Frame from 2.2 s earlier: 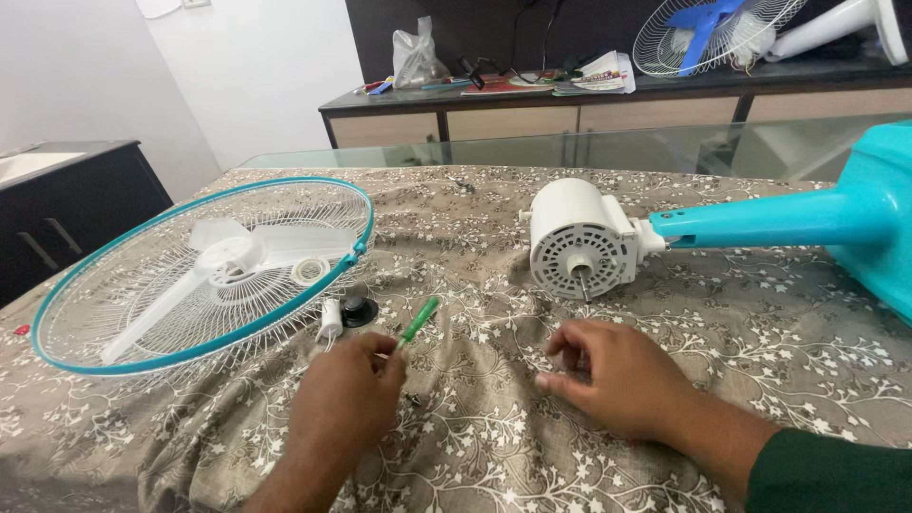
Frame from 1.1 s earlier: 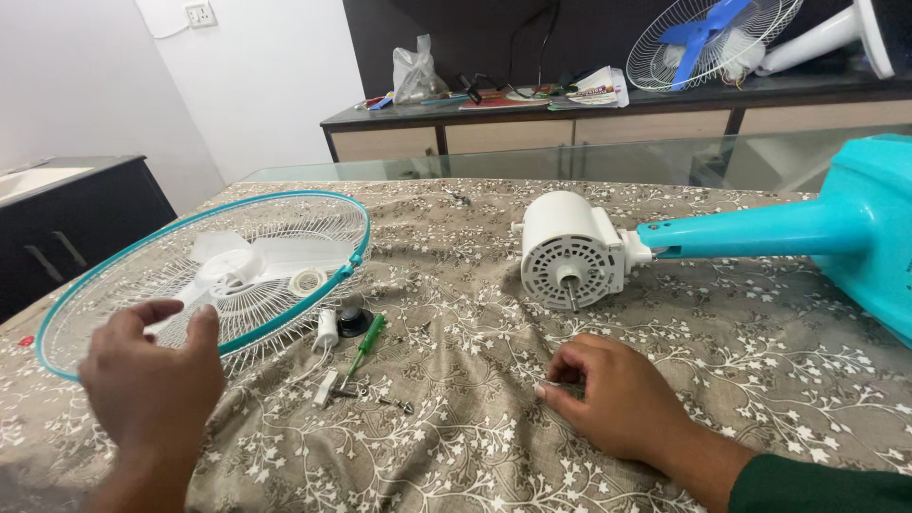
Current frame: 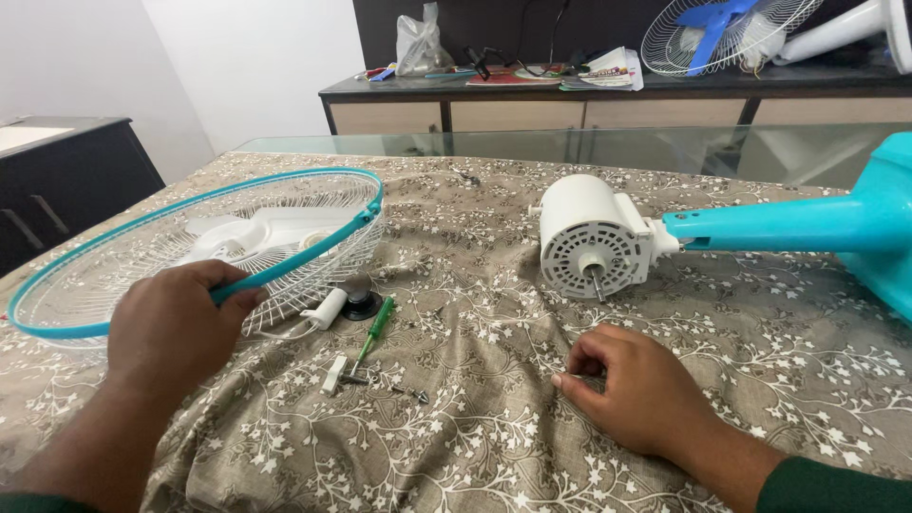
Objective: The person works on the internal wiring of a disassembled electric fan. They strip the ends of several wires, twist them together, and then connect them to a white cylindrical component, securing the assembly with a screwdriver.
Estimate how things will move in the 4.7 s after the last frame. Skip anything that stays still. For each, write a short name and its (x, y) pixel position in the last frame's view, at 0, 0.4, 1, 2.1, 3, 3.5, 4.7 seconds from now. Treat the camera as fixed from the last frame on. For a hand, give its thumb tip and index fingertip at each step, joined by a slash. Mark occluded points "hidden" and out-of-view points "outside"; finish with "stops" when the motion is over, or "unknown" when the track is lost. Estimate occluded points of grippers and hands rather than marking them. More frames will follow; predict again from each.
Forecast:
teal-rimmed fan guard with white blades: (214, 254) (220, 247) (213, 261) (290, 229) stops
teal fan stand with white motor: (791, 225) (791, 225) (791, 225) (791, 225) (661, 170) (620, 126) (649, 205)
left hand: (262, 297)/(249, 298) (219, 249)/(186, 251) (255, 307)/(249, 298) (360, 295)/(341, 287) (461, 201)/(465, 246) (411, 86)/(419, 136) (679, 293)/(625, 241)
right hand: (557, 383)/(582, 373) (555, 384)/(582, 374) (556, 383)/(580, 372) (654, 360)/(669, 345) (836, 214)/(853, 205) (741, 230)/(755, 226) (789, 316)/(801, 304)

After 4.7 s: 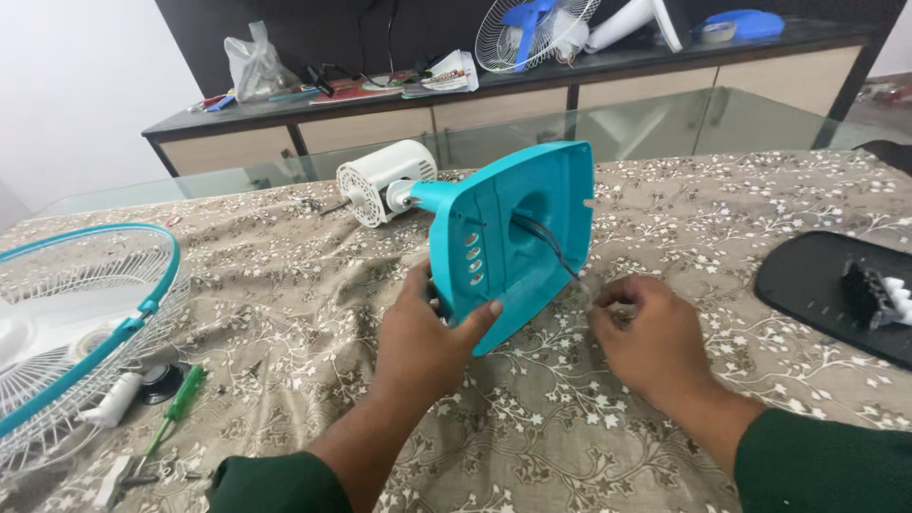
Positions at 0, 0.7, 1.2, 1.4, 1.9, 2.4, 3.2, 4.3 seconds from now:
teal fan stand with white motor: (482, 228) (417, 266) (443, 263) stops
bundle of colored fan wires: (561, 259) (561, 259) (561, 259) (561, 259) (480, 302) stops
left hand: (491, 310)/(448, 268) (350, 312)/(353, 304) (414, 336)/(404, 348) (478, 353)/(467, 347) (479, 347)/(487, 370) (489, 352)/(493, 370) stops
right hand: (593, 311)/(603, 298) (605, 321)/(614, 318) (559, 334)/(573, 333) (503, 344)/(504, 366) (487, 330)/(496, 351) (485, 298)/(479, 308) (492, 295)/(496, 311) (492, 297)/(485, 315)

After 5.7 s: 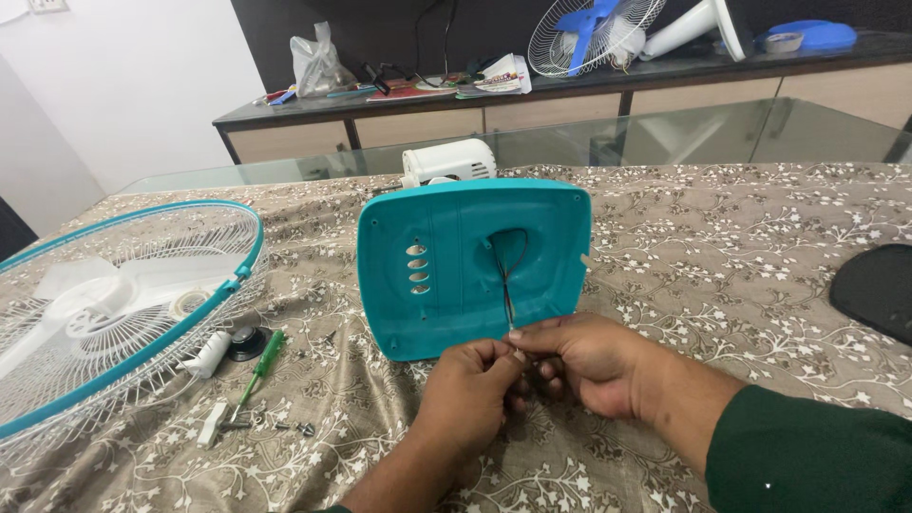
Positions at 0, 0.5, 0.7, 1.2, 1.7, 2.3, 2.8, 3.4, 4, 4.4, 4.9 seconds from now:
left hand: (521, 352)/(524, 372) (502, 337)/(513, 359) (506, 296)/(516, 319) (509, 299)/(522, 313) (507, 297)/(516, 307) (510, 300)/(522, 312) (507, 304)/(518, 312) (510, 308)/(519, 313) (536, 336)/(540, 367) (523, 347)/(530, 375) (519, 336)/(528, 365)
right hand: (515, 335)/(514, 350) (520, 332)/(524, 342) (523, 337)/(522, 345) (523, 340)/(525, 346) (524, 337)/(525, 346) (521, 330)/(526, 339) (526, 326)/(531, 338) (525, 322)/(528, 335) (531, 316)/(523, 328) (514, 292)/(506, 303) (525, 267)/(507, 291)

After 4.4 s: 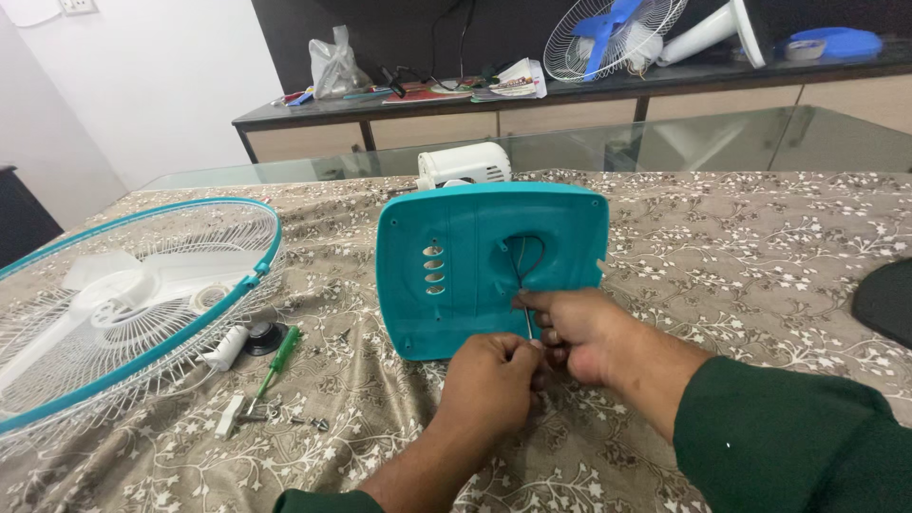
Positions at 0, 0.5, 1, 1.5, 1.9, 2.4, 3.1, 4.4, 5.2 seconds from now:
left hand: (533, 351)/(539, 379) (528, 339)/(537, 369) (542, 351)/(549, 376) (528, 334)/(511, 374) (504, 295)/(517, 304) (526, 345)/(531, 364) (503, 330)/(520, 340) (508, 336)/(524, 350) (514, 334)/(533, 349)
right hand: (524, 296)/(516, 306) (536, 271)/(517, 294) (517, 282)/(533, 298) (522, 299)/(526, 311) (518, 296)/(542, 318) (514, 297)/(530, 309) (515, 277)/(533, 308) (504, 278)/(507, 286) (545, 346)/(557, 365)

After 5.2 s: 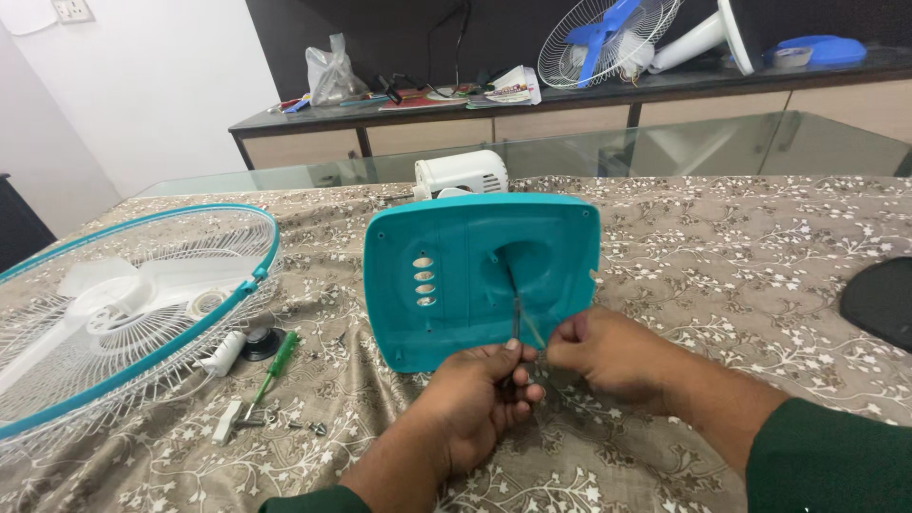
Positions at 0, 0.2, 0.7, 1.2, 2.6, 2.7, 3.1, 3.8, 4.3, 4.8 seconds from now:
left hand: (511, 343)/(530, 358) (519, 349)/(540, 361) (558, 388)/(574, 408) (528, 338)/(535, 364) (547, 379)/(515, 360) (551, 377)/(514, 358) (554, 385)/(518, 356) (537, 334)/(544, 352) (536, 336)/(542, 353) (528, 330)/(539, 340)
right hand: (542, 354)/(555, 373) (560, 353)/(545, 361) (544, 340)/(550, 357) (550, 352)/(552, 366) (553, 371)/(550, 382) (549, 366)/(549, 378) (553, 355)/(562, 369) (550, 361)/(553, 374) stops

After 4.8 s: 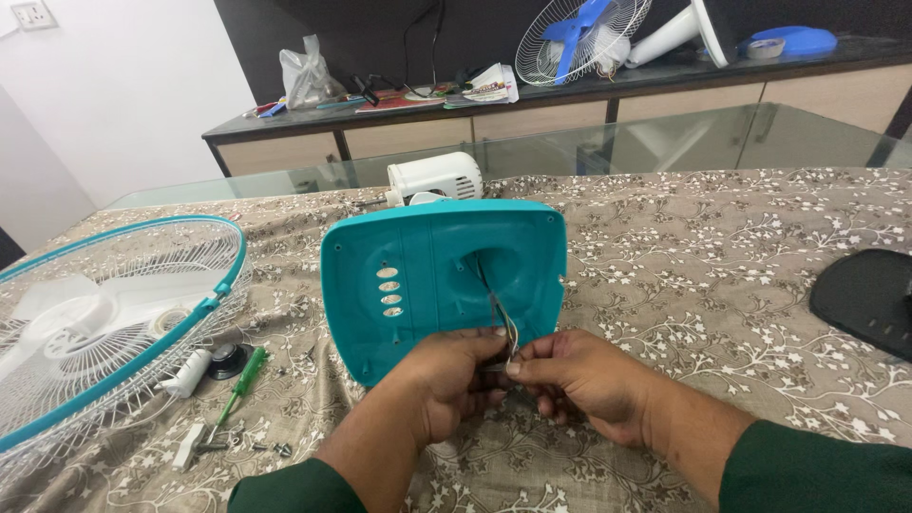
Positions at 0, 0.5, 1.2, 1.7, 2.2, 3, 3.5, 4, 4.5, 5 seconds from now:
bundle of colored fan wires: (500, 311) (479, 312) (477, 315) (494, 316) (492, 313) (484, 317) (490, 317) (503, 313) (506, 320) (500, 321)
left hand: (499, 334)/(511, 343) (483, 326)/(498, 349) (510, 373)/(495, 359) (520, 385)/(502, 363) (509, 357)/(492, 348) (488, 343)/(499, 353) (488, 343)/(499, 352) (493, 346)/(497, 348) (513, 362)/(502, 345) (506, 371)/(502, 367)
right hand: (514, 369)/(520, 379) (516, 360)/(516, 370) (512, 354)/(516, 365) (497, 320)/(515, 328) (497, 311)/(515, 331) (498, 308)/(513, 331) (506, 329)/(515, 346) (540, 364)/(559, 378) (574, 406)/(583, 423) (535, 335)/(529, 362)

